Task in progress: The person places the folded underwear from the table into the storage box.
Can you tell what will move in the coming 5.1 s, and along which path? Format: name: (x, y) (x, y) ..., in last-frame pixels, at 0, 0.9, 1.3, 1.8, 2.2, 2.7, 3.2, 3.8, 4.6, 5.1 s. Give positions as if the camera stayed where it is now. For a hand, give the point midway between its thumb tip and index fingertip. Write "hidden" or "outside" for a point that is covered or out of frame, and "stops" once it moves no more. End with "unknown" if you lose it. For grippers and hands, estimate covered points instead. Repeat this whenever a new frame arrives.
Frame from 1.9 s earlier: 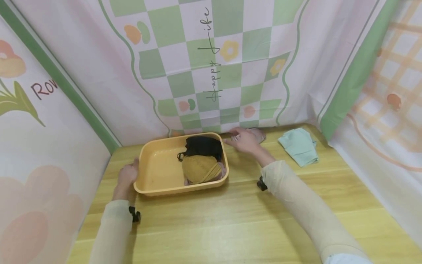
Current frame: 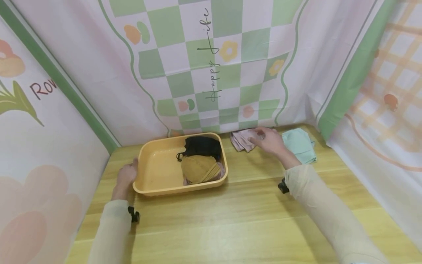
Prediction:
mint green folded underwear: (300, 145) (300, 145) (300, 145) (300, 145) (300, 145) (300, 145) (300, 145) (294, 145) (290, 145) (289, 143)
right hand: (261, 133) (272, 133) (278, 133) (284, 133) (289, 134) (295, 135) (301, 136) (305, 139) (304, 144) (304, 145)

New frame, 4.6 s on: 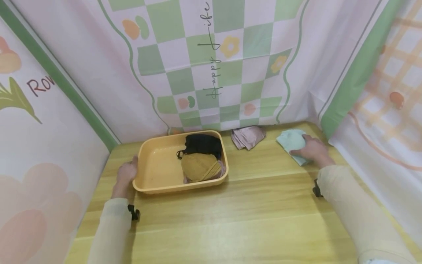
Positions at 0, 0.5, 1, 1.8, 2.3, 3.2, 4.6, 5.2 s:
mint green folded underwear: (293, 144) (292, 143) (292, 141) (282, 140) (272, 139) (256, 138) (229, 142) (216, 141)
right hand: (306, 143) (306, 143) (304, 144) (292, 140) (284, 138) (268, 137) (244, 140) (235, 141)

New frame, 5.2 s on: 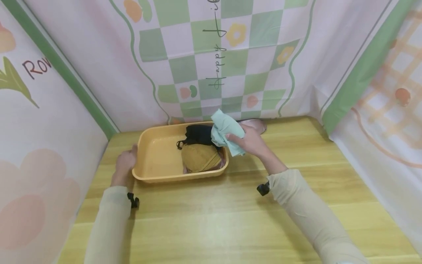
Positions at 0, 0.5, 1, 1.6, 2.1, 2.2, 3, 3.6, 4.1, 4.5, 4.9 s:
mint green folded underwear: (228, 132) (217, 133) (207, 134) (192, 136) (179, 139) (177, 140) (161, 153) (162, 164) (166, 165) stops
right hand: (238, 134) (229, 135) (218, 134) (204, 138) (192, 141) (191, 142) (177, 154) (176, 161) (177, 158) (182, 153) (187, 148)

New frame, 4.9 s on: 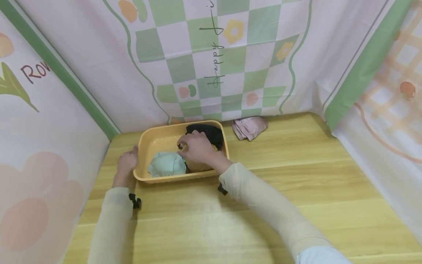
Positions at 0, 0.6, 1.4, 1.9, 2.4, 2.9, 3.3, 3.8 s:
right hand: (187, 148) (195, 142) (206, 134) (214, 130) (223, 127) (228, 125) (232, 125) (238, 125)

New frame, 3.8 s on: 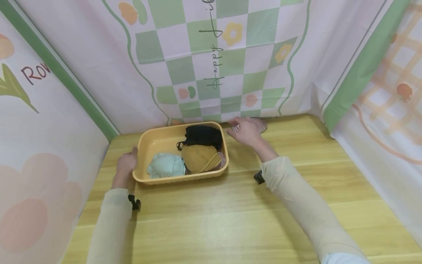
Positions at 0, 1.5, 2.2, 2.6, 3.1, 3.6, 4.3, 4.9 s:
pale pink folded underwear: (256, 125) (256, 125) (256, 125) (256, 125) (256, 125) (243, 125) (238, 127) (235, 128)
right hand: (237, 126) (251, 125) (255, 125) (257, 125) (258, 125) (259, 126) (258, 130) (257, 133)

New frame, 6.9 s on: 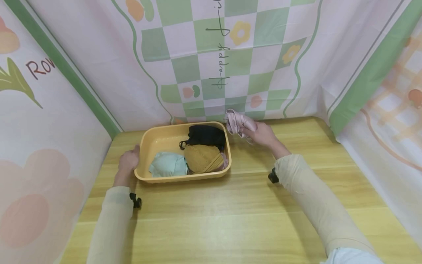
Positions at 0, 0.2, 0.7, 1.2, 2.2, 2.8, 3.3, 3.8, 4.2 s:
pale pink folded underwear: (240, 123) (239, 122) (238, 121) (233, 119) (223, 122) (217, 124) (210, 124) (201, 125) (196, 127)
right hand: (253, 128) (252, 128) (251, 128) (246, 127) (236, 129) (230, 130) (222, 131) (214, 132) (209, 134)

